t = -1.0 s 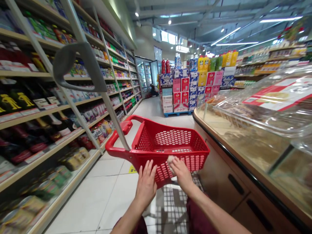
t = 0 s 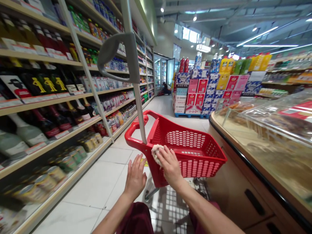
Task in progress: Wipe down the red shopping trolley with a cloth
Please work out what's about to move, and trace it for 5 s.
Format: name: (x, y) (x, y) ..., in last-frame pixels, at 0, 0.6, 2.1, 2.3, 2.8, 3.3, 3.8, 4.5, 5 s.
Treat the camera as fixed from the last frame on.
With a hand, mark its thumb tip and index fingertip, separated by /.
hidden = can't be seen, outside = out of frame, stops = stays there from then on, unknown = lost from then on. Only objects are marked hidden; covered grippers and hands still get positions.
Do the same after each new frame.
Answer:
small white cloth: (157, 153) (150, 156) (200, 155) (199, 152) (208, 152) (197, 153) (205, 153) (194, 150) (211, 152)
left hand: (142, 173)/(147, 160) (138, 166)/(142, 154) (171, 163)/(174, 150) (171, 161)/(174, 148) (171, 162)/(173, 150) stops
right hand: (165, 165)/(158, 159) (155, 159)/(149, 153) (203, 162)/(197, 153) (199, 158)/(197, 153) (207, 154)/(204, 153) (205, 158)/(200, 151) (210, 159)/(203, 151) (205, 161)/(197, 151) (213, 162)/(206, 151)

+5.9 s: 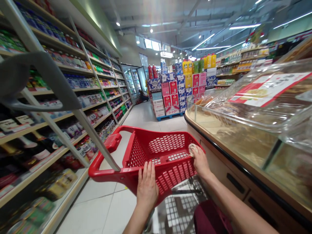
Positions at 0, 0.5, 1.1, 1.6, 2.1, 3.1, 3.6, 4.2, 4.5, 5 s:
small white cloth: (193, 150) (182, 153) (163, 158) (165, 160) (122, 169) (127, 174) (129, 177) (142, 179) (148, 175) (142, 184)
left hand: (155, 181)/(153, 165) (155, 181)/(153, 165) (156, 182)/(153, 165) (133, 187)/(133, 169) (115, 188)/(114, 170) (113, 192)/(115, 171) (117, 189)/(115, 171) (143, 187)/(146, 181) (153, 187)/(154, 186) (151, 203)/(155, 199)
right hand: (192, 158)/(185, 150) (186, 161)/(178, 151) (172, 168)/(163, 159) (171, 168)/(162, 158) (128, 179)/(116, 173) unknown

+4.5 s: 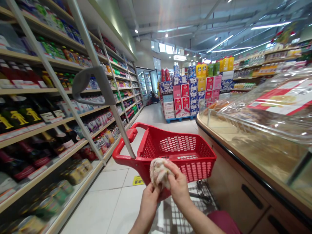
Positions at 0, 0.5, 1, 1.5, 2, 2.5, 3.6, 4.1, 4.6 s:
small white cloth: (160, 172) (155, 179) (157, 183) (153, 188) (159, 155) (167, 154) (205, 157) (193, 158) (214, 156)
left hand: (165, 184)/(165, 184) (162, 198)/(166, 195) (170, 204)/(172, 189) (163, 200)/(168, 197) (150, 178)/(155, 169) (146, 174)/(150, 161) (149, 170)/(153, 157) (152, 174)/(156, 159) (154, 176)/(158, 160)
right hand: (166, 177)/(161, 167) (163, 202)/(154, 179) (157, 197)/(155, 177) (159, 201)/(151, 183) (162, 165)/(153, 156) (174, 161)/(167, 151) (211, 163)/(203, 153) (203, 165)/(195, 155) (212, 165)/(206, 153)

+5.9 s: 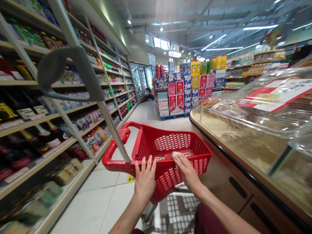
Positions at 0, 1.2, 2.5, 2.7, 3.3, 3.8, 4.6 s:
small white cloth: (176, 157) (96, 106) (145, 177) (149, 173) (166, 161) (183, 163) (207, 166)
left hand: (152, 176)/(156, 160) (109, 174)/(113, 156) (117, 173)/(118, 155) (140, 173)/(144, 158) (147, 174)/(148, 158) (156, 171)/(156, 156) (155, 171)/(156, 156)
right hand: (187, 165)/(178, 157) (110, 131)/(94, 124) (150, 187)/(143, 182) (154, 181)/(147, 175) (173, 175)/(166, 168) (189, 172)/(182, 165) (212, 171)/(204, 161)

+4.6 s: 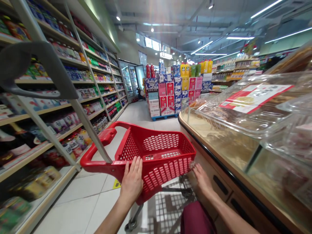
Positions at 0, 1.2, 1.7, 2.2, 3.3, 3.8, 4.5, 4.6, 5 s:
small white cloth: (193, 166) (178, 151) (174, 152) (171, 153) hidden hidden (160, 156) stops
right hand: (198, 170)/(190, 161) (177, 151)/(174, 149) (182, 160)/(174, 152) (179, 159)/(174, 153) unknown

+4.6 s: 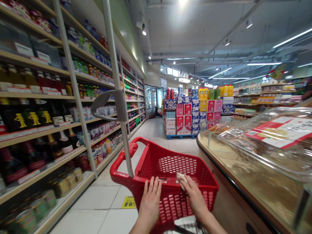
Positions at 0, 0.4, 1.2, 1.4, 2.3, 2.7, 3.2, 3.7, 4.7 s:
small white cloth: (181, 179) (179, 180) (157, 180) (150, 180) (152, 177) (155, 179) (147, 174) (142, 172) (140, 171)
left hand: (160, 201)/(161, 182) (159, 201)/(161, 182) (177, 186)/(177, 185) (154, 183)/(156, 182) (152, 187)/(157, 181) (157, 191)/(161, 184) (151, 186)/(155, 180) (152, 185)/(156, 179) (147, 184)/(151, 178)
right hand: (190, 189)/(183, 180) (188, 190)/(180, 181) (184, 193)/(178, 181) (185, 193)/(179, 182) (186, 196)/(177, 184) (187, 196)/(179, 185) (190, 197)/(181, 184) (190, 197)/(182, 183) (190, 196)/(183, 182)

